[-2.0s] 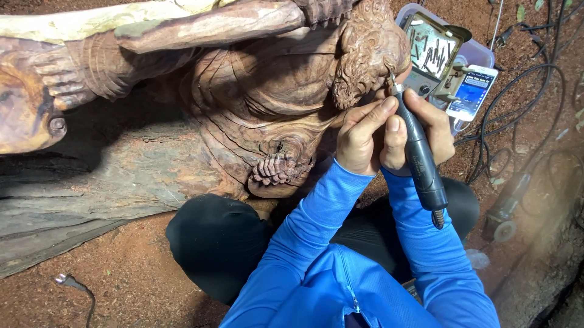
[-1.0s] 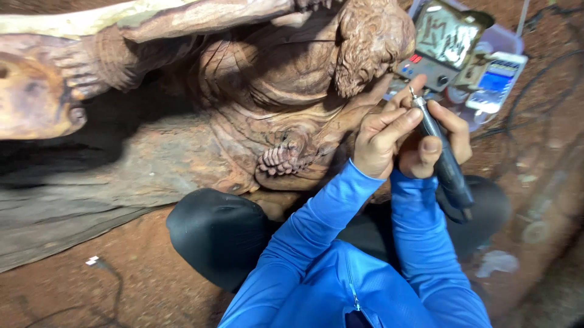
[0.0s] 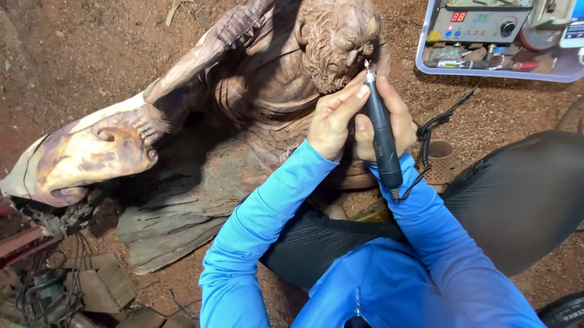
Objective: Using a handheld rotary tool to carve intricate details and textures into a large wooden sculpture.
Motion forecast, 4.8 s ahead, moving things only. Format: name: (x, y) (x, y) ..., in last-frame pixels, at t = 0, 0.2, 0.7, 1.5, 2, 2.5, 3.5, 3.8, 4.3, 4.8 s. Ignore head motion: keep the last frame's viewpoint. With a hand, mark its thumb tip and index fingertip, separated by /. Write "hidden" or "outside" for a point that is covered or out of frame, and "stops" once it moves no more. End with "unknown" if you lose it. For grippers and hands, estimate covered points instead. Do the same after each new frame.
black handheld rotary carving tool: (383, 134) (382, 132) (383, 132) (382, 134) (402, 151) (395, 135) (392, 126) (406, 141) (428, 149) (415, 127)
left hand: (363, 94)/(372, 79) (360, 90)/(369, 73) (362, 90)/(372, 75) (365, 92)/(375, 81) (373, 113)/(382, 106) (373, 99)/(379, 86) (367, 94)/(372, 80) (379, 107)/(383, 98) (370, 123)/(382, 113) (357, 111)/(371, 110)
right hand: (360, 118)/(383, 82) (356, 110)/(382, 79) (359, 110)/(382, 79) (357, 112)/(380, 77) (371, 139)/(379, 114) (368, 123)/(385, 84) (368, 113)/(380, 79) (389, 127)/(387, 97) (385, 145)/(375, 117) (370, 117)/(365, 96)

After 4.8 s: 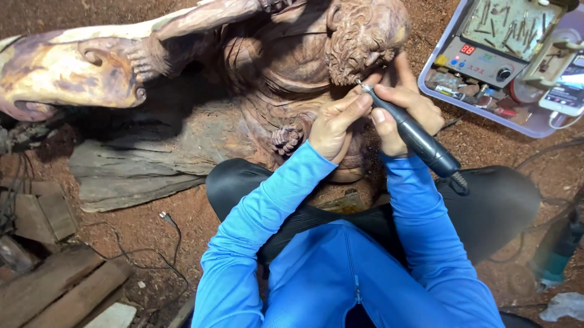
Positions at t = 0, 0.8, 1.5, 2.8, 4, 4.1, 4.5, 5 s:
black handheld rotary carving tool: (415, 135) (413, 127) (414, 124) (419, 129) (409, 121) stops
left hand: (364, 102)/(378, 105) (363, 94)/(375, 85) (364, 92)/(376, 83) (372, 92)/(381, 86) (368, 88)/(379, 78) (368, 86)/(380, 76) stops
right hand: (377, 112)/(377, 89) (375, 101)/(376, 83) (378, 101)/(382, 81) (382, 102)/(385, 81) (361, 97)/(361, 76) (361, 96)/(361, 75) (362, 96)/(366, 75) (362, 95)/(365, 73)

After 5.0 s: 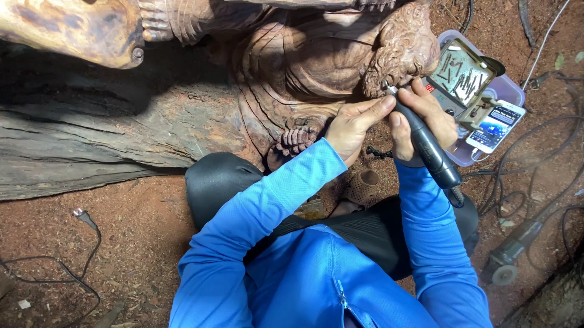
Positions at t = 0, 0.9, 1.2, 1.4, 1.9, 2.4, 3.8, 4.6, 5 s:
black handheld rotary carving tool: (427, 143) (432, 176) (430, 187) (433, 195) (438, 207) (418, 223) (388, 166) (380, 176) (380, 176)
left hand: (393, 102)/(397, 96) (411, 129)/(417, 127) (415, 144)/(424, 137) (414, 147)/(421, 147) (430, 159)/(447, 158) (395, 186)/(407, 189) (342, 150)/(355, 155) (336, 156)/(347, 167) (336, 157)/(347, 170)
right hand: (394, 112)/(402, 94) (413, 154)/(425, 124) (409, 163)/(427, 135) (416, 181)/(438, 142) (417, 214)/(429, 179) (389, 219)/(399, 184) (357, 151)/(356, 139) (344, 154)/(349, 142) (344, 155)/(348, 143)

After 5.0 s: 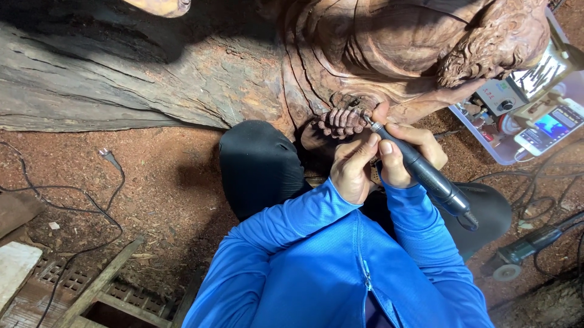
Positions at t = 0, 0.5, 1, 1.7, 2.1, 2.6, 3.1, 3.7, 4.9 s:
black handheld rotary carving tool: (422, 170) (422, 170) (424, 170) (426, 169) (452, 160) (459, 140) (461, 131) (461, 131) (440, 158)
left hand: (376, 140)/(384, 156) (376, 139)/(384, 157) (378, 140)/(388, 155) (379, 141)/(390, 153) (393, 145)/(405, 133) (389, 139)/(403, 145) (391, 130)/(404, 127) (391, 131)/(404, 130) (380, 134)/(398, 140)
right hand: (386, 140)/(393, 126) (386, 141)/(393, 127) (389, 140)/(396, 128) (393, 141)/(399, 127) (417, 142)/(415, 121) (402, 125)/(402, 111) (403, 122)/(400, 109) (399, 121)/(398, 107) (395, 131)/(400, 114)

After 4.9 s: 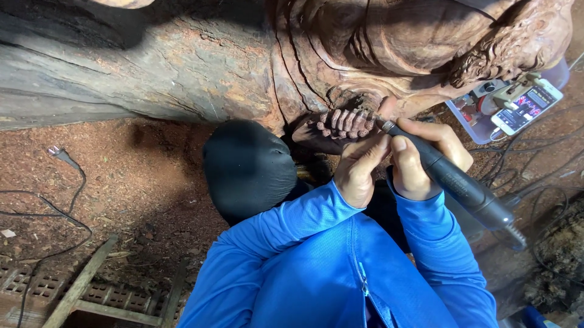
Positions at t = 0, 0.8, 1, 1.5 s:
black handheld rotary carving tool: (447, 176) (439, 185) (442, 185) (444, 183)

